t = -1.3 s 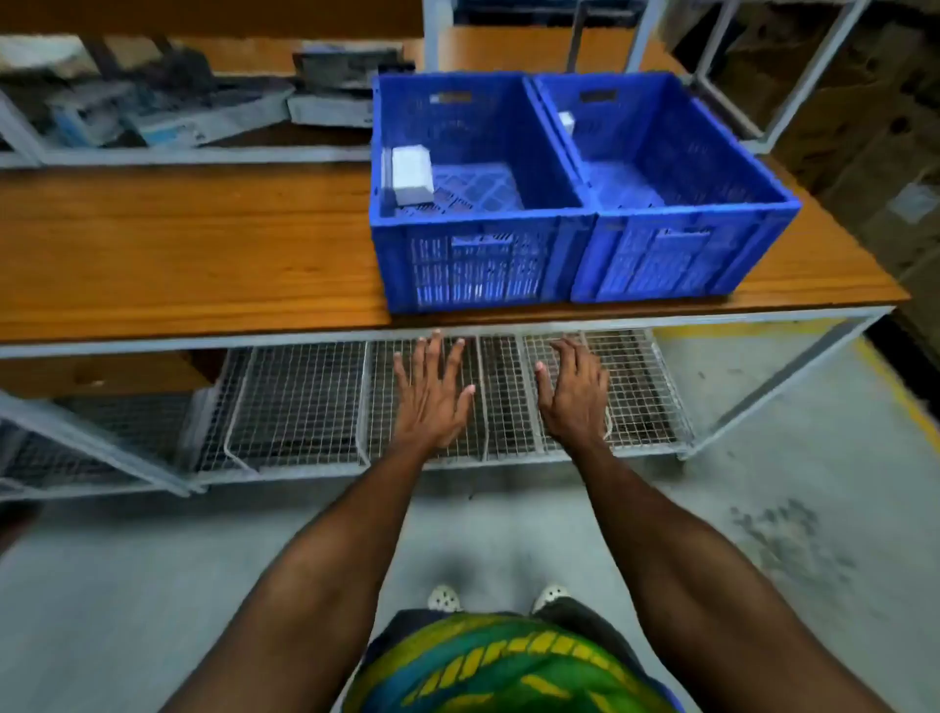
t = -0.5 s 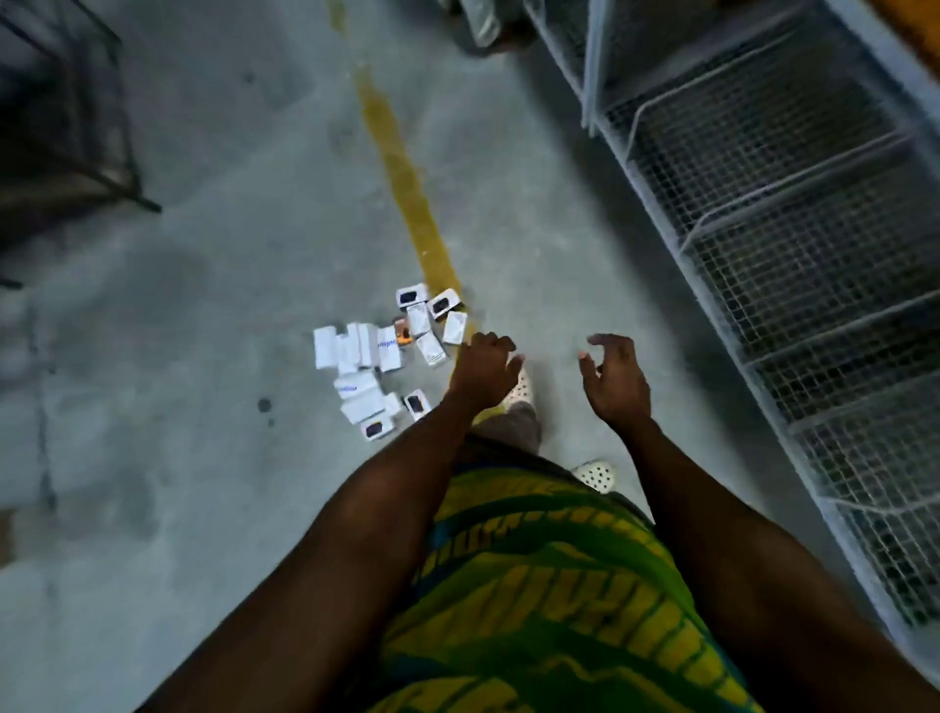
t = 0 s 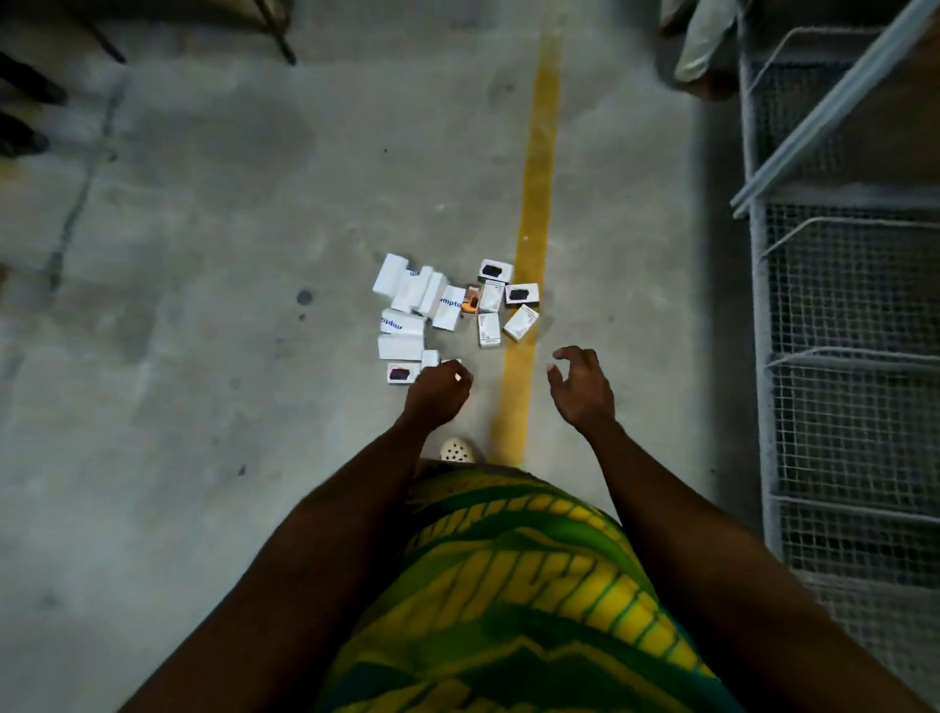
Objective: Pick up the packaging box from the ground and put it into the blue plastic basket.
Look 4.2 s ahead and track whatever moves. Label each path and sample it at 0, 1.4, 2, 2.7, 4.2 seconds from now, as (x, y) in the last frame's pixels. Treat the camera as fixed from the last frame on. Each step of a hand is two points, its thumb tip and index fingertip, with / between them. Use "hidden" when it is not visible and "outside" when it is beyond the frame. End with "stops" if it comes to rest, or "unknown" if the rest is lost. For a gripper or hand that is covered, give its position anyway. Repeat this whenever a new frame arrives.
white Halley charger box: (430, 359) (430, 359) (375, 263) (435, 222) outside
white and orange 65W charger box: hidden (454, 370) (431, 262) (491, 279) outside
left hand: (467, 376)/(463, 382) (436, 360)/(421, 348) (375, 264)/(359, 276) (417, 242)/(393, 235) outside
right hand: (551, 370)/(555, 360) (437, 379)/(455, 357) (424, 252)/(433, 259) (479, 276)/(485, 280) outside

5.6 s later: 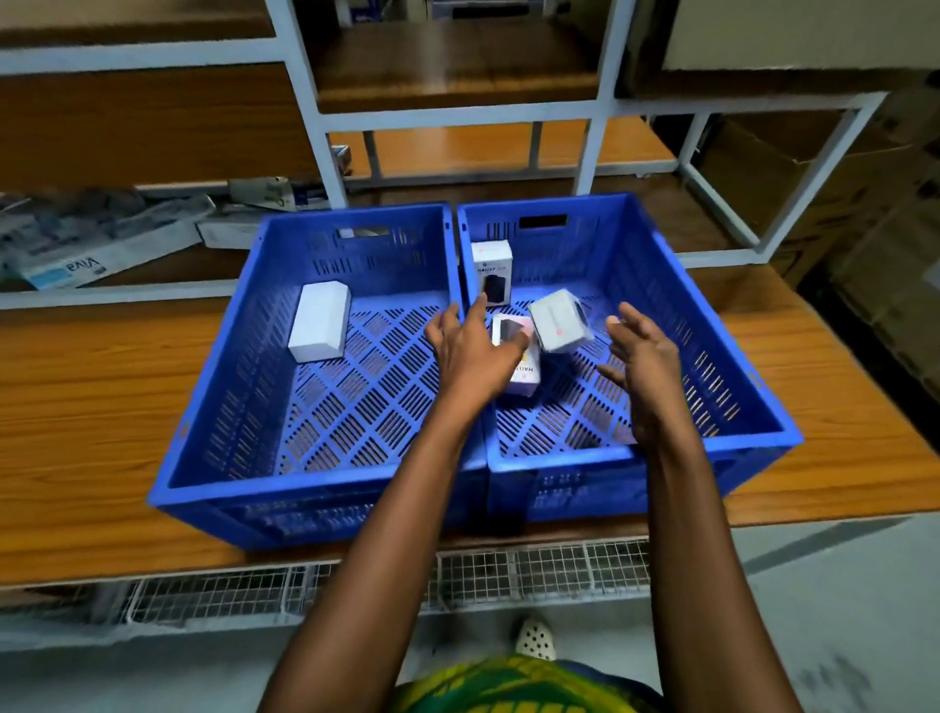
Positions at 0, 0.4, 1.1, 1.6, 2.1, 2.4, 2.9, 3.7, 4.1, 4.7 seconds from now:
white Halley charger box: (515, 354) (511, 374) stops
left hand: (526, 327)/(477, 293) (477, 388)/(451, 344) outside/(316, 694) unknown
right hand: (608, 323)/(616, 306) (589, 386)/(582, 370) (435, 671)/(413, 674) outside unknown

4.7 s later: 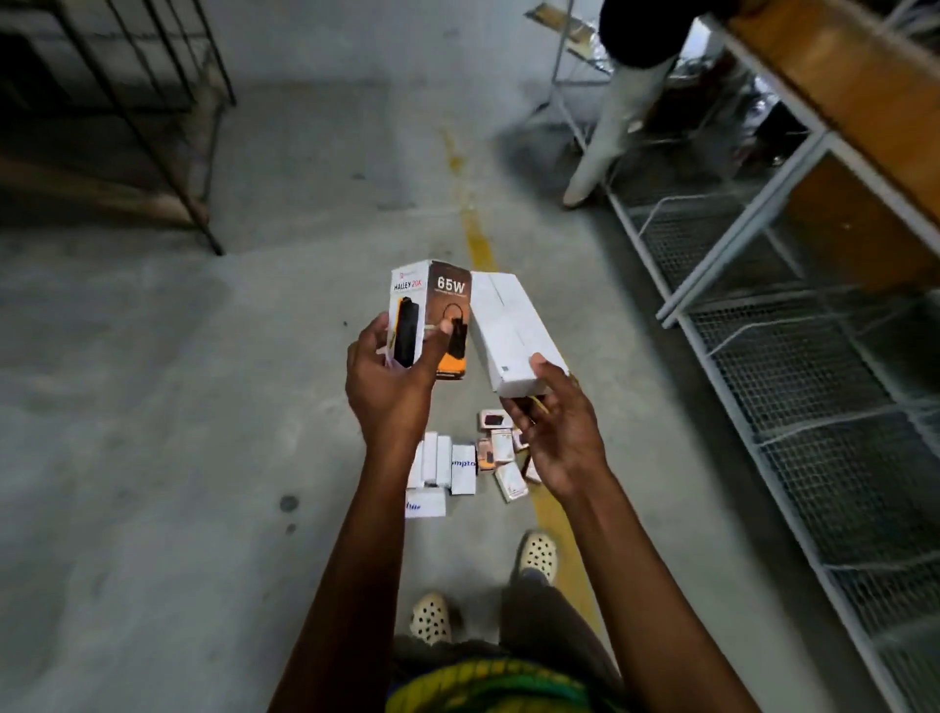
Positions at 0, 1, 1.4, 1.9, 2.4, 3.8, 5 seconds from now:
white and orange 65W charger box: (429, 319) outside outside outside outside outside hidden
long white carton: (515, 332) outside outside outside outside outside hidden
left hand: (443, 325)/(393, 317) outside outside outside outside outside outside
right hand: (531, 365)/(535, 360) outside outside outside outside outside outside

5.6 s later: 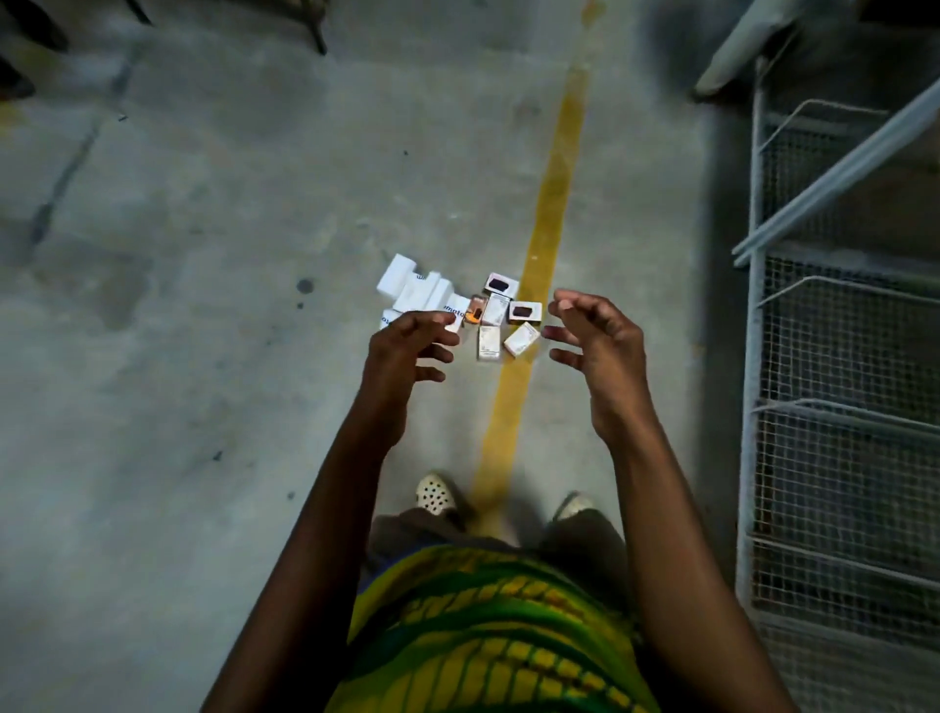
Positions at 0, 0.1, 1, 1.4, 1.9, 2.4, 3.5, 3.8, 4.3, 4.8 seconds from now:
long white carton with blue lettering: (455, 310) (455, 310) (454, 306) (453, 299) (473, 96) outside outside outside outside outside
white and orange Halley charger box: (476, 309) (476, 309) (475, 301) (480, 296) (551, 105) outside hidden hidden hidden outside
left hand: (437, 328)/(452, 323) (416, 299)/(430, 296) (459, 327)/(443, 320) (462, 315)/(437, 313) (456, 96)/(479, 133) outside/(844, 25) outside outside outside outside
right hand: (561, 308)/(554, 300) (533, 300)/(528, 294) (462, 304)/(473, 302) (472, 296)/(487, 294) (549, 116)/(565, 110) outside unknown

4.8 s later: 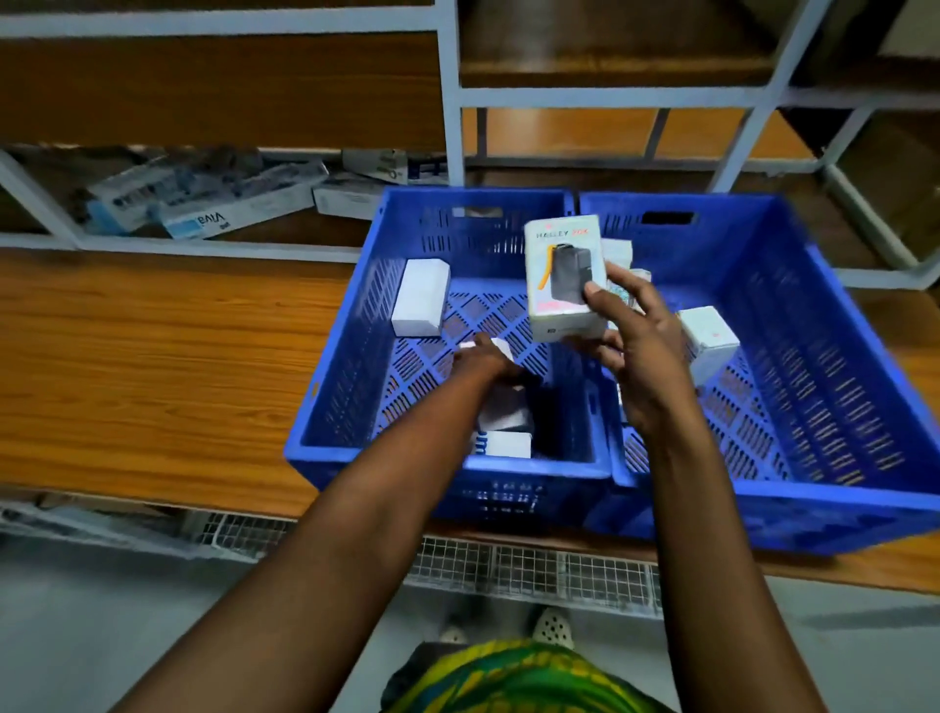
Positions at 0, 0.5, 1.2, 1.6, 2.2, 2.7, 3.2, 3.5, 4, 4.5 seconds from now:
white and orange 65W charger box: (705, 343) (705, 343) (705, 343) (693, 330) (698, 452) (699, 450) (699, 450) (699, 450) (699, 450) hidden
white and orange 65W charger box: (626, 314) (626, 314) (626, 314) (636, 277) (635, 290) (708, 342) (682, 383) (681, 384) (681, 384) hidden
long white carton: (499, 390) (487, 439) (444, 422) (444, 422) (444, 422) (444, 422) (444, 422) (444, 422) (444, 422) hidden
white and orange Halley charger box: (566, 276) (586, 280) (656, 420) (642, 447) (642, 447) (642, 447) (642, 447) (642, 447) (642, 447) hidden
left hand: (544, 379)/(487, 338) (443, 454)/(471, 427) (623, 292)/(629, 287) (673, 329)/(669, 316) (662, 332)/(637, 264) (721, 318)/(690, 303) (659, 354)/(645, 353) (662, 309)/(668, 276) (369, 453)/(374, 432) unknown
right hand: (588, 292)/(597, 270) (604, 293)/(615, 275) (694, 430)/(680, 423) (674, 343)/(700, 314) (699, 423)/(685, 422) (744, 362)/(741, 369) (719, 392)/(718, 405) (715, 313)/(702, 302) (412, 340)/(398, 339) unknown

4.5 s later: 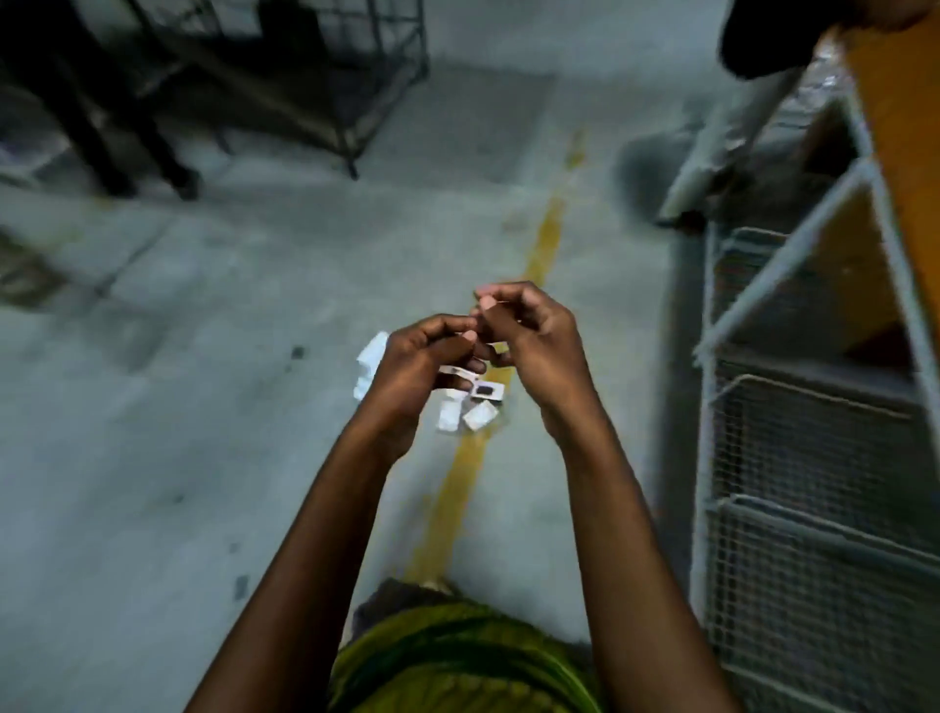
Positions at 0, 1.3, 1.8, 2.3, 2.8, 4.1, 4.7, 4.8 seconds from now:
long white carton: hidden (383, 325) (411, 368) (397, 331) (424, 184) outside outside outside
white charger box with barcode labels: (449, 415) (449, 415) (443, 414) (429, 351) (463, 212) outside hidden hidden
left hand: (469, 343)/(483, 336) (375, 343)/(374, 344) (402, 391)/(398, 369) (395, 327)/(386, 337) (415, 191)/(409, 201) outside outside outside
right hand: (483, 306)/(476, 300) (420, 362)/(424, 359) (432, 417)/(450, 397) (421, 347)/(439, 351) (449, 201)/(473, 214) outside unknown

